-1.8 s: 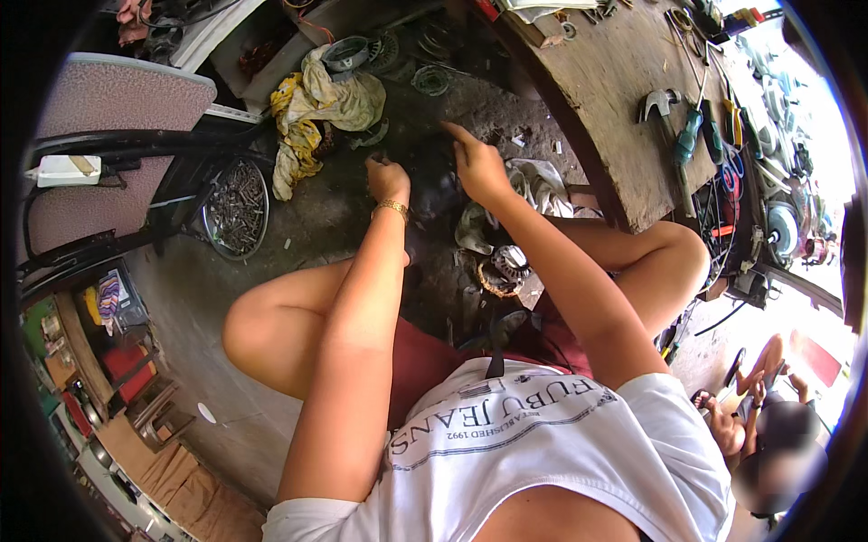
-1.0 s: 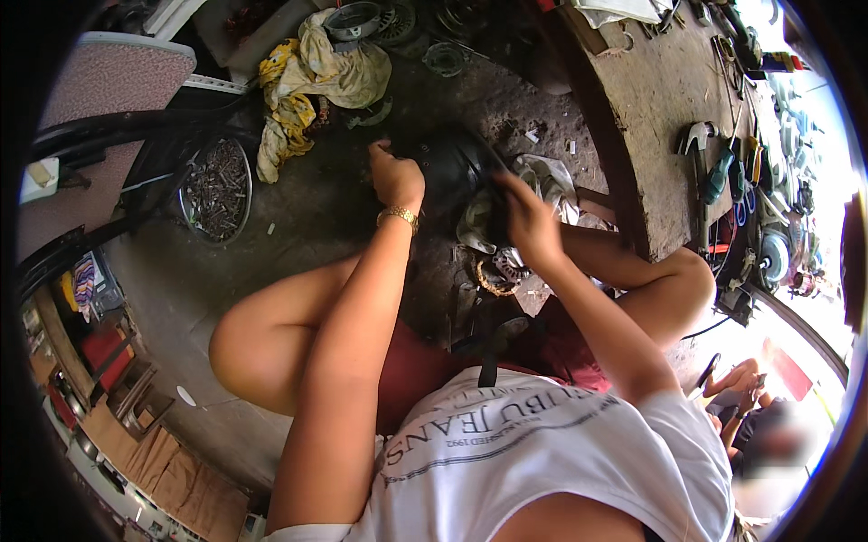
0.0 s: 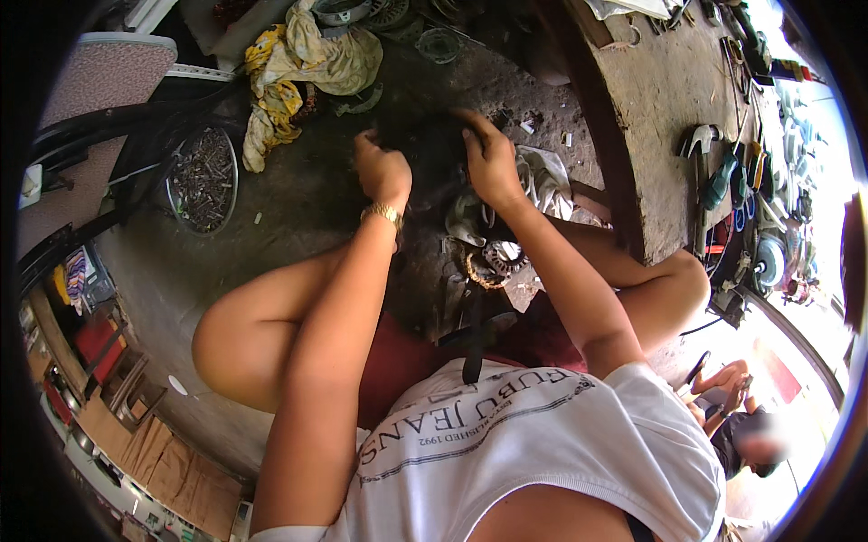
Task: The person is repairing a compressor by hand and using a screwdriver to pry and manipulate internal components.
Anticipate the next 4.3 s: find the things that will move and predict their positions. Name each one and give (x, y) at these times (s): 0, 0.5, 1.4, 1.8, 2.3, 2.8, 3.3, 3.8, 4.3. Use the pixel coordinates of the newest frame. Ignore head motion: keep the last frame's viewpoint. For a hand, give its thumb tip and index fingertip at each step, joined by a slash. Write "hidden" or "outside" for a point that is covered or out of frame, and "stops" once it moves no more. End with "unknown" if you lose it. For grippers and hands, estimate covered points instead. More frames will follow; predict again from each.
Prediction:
hacksaw: (452, 122) (455, 130) (451, 128) (464, 137) (457, 126) (465, 132) (446, 128) (533, 192) (507, 173)
left hand: (382, 153)/(373, 133) (379, 148)/(371, 128) (376, 150)/(368, 131) (384, 151)/(375, 132) (381, 148)/(371, 129) (372, 140)/(364, 122) (375, 149)/(368, 131) (366, 155)/(362, 136) (363, 158)/(360, 139)
right hand: (470, 141)/(462, 122) (472, 146)/(462, 128) (469, 151)/(459, 136) (485, 174)/(475, 159) (472, 150)/(466, 132) (481, 150)/(472, 134) (462, 143)/(452, 122) (555, 230)/(563, 196) (532, 226)/(536, 190)

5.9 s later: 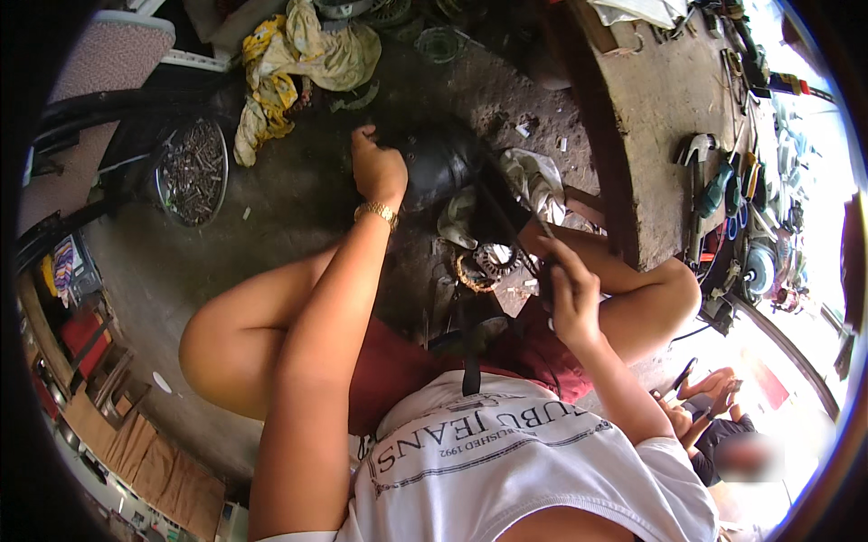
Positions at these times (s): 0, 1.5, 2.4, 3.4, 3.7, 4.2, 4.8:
hacksaw: (515, 217) (494, 179) (511, 215) (492, 173) (506, 200) (515, 217) (501, 201)
right hand: (546, 255)/(530, 229) (523, 221)/(513, 199) (541, 255)/(527, 234) (516, 212)/(507, 194) (530, 239)/(518, 222) (540, 259)/(527, 241) (518, 231)/(511, 210)

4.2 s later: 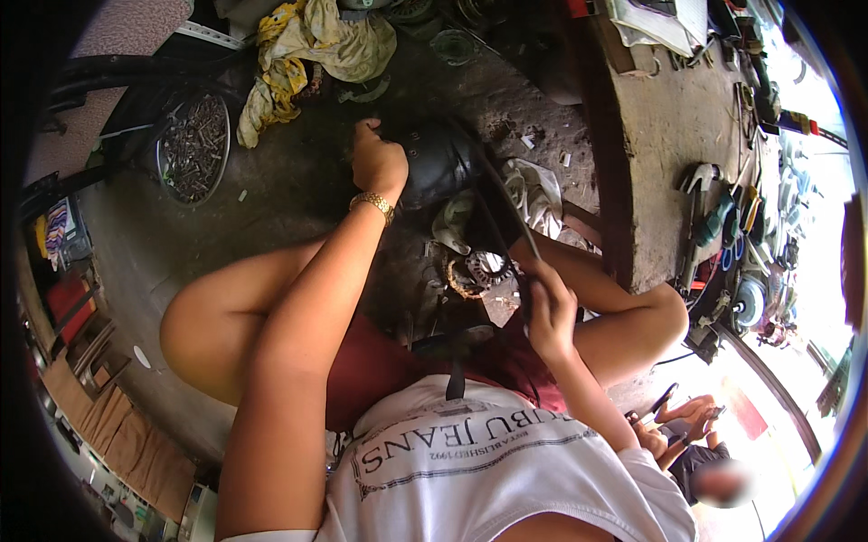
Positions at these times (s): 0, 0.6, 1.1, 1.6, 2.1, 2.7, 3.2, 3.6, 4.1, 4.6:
hacksaw: (511, 228) (499, 210) (472, 118) (512, 205) (514, 203) (486, 146) (477, 131) (491, 157) (485, 144) (481, 142)
left hand: (383, 145)/(374, 123) (387, 150)/(380, 127) (378, 118)/(368, 105) (382, 130)/(373, 114) (384, 135)/(374, 116) (392, 138)/(383, 117) (396, 132)/(388, 114) (388, 131)/(380, 112) (390, 135)/(384, 116) (389, 125)/(381, 109)
right hand: (533, 272)/(521, 253) (513, 241)/(508, 220) (480, 126)/(475, 106) (539, 239)/(529, 206) (540, 241)/(527, 214) (503, 178)/(497, 158) (496, 163)/(490, 145) (518, 202)/(512, 183) (500, 176)/(494, 157) (502, 173)/(499, 156)

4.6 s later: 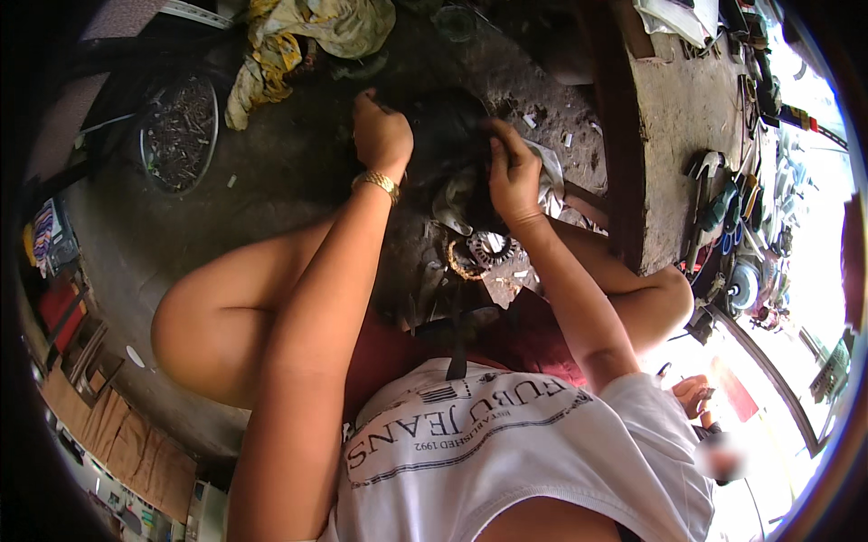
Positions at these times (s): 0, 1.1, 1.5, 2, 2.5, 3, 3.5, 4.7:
black compressor shell: (441, 133) (423, 137) (421, 135) (420, 135) (416, 139) (414, 143) (429, 137) (434, 157)
hacksaw: (481, 119) (482, 129) (471, 102) (541, 145) (528, 140) (490, 112) (481, 103) (741, 139)
left hand: (382, 105)/(373, 88) (370, 106)/(364, 89) (370, 107)/(366, 87) (354, 104)/(354, 88) (355, 103)/(354, 90) (370, 115)/(366, 94) (378, 118)/(373, 98) (378, 121)/(358, 104)
right hand: (505, 150)/(500, 133) (501, 175)/(492, 157) (483, 115)/(478, 94) (538, 184)/(535, 155) (524, 183)/(521, 149) (490, 147)/(482, 122) (484, 143)/(476, 120) (673, 140)/(701, 118)

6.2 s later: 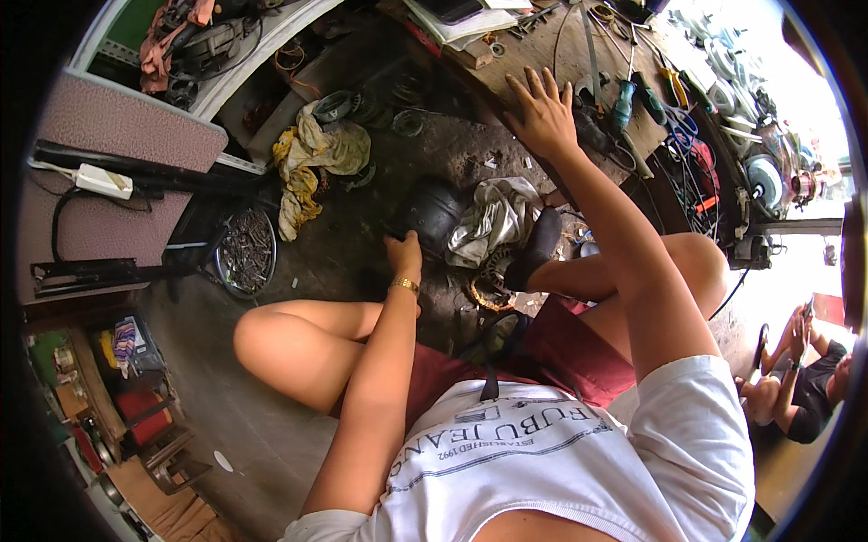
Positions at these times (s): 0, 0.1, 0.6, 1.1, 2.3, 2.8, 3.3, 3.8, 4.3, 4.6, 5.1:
black compressor shell: (430, 214) (430, 217) (430, 227) (445, 250) (392, 246) (408, 213) (410, 157) stops
left hand: (408, 234)/(391, 232) (414, 236)/(403, 234) (408, 247)/(395, 233) (414, 238)/(417, 219) (390, 203)/(414, 198) (429, 174)/(445, 166) (454, 163)/(455, 146) (418, 241)/(416, 235) (347, 230)/(347, 217) (371, 227)/(372, 216) (392, 228)/(394, 226)

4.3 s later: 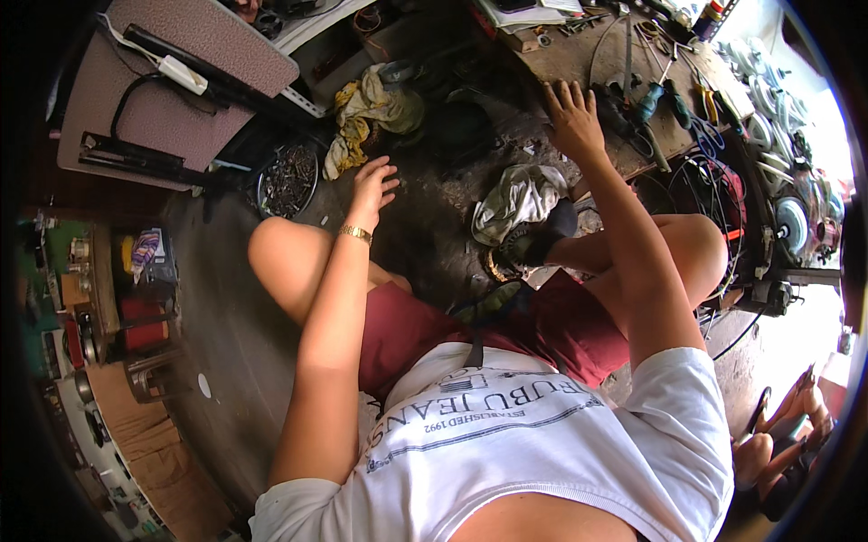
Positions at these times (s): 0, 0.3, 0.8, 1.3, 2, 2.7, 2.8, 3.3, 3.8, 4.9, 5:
teal-handled screwdriver: (652, 98) (652, 98) (652, 98) (677, 104) (501, 204) (506, 195) (510, 196) (513, 197) (548, 197) (491, 183) (475, 191)
left hand: (385, 166)/(388, 157) (407, 168)/(410, 161) (427, 184)/(430, 185) (436, 182)/(437, 183) (466, 192)/(470, 191) (499, 192)/(506, 197) (499, 189)/(507, 192) (508, 166)/(515, 165) (517, 183)/(522, 185) (403, 147)/(406, 139) (407, 160)/(409, 154)
right hand: (551, 122)/(550, 83) (549, 126)/(550, 84) (606, 90)/(617, 67) (666, 115)/(684, 107) (506, 215)/(508, 195) (503, 203)/(512, 193) (504, 203)/(512, 199) (500, 180)/(500, 188) (548, 207)/(554, 196) (486, 191)/(503, 184) (472, 197)/(489, 194)

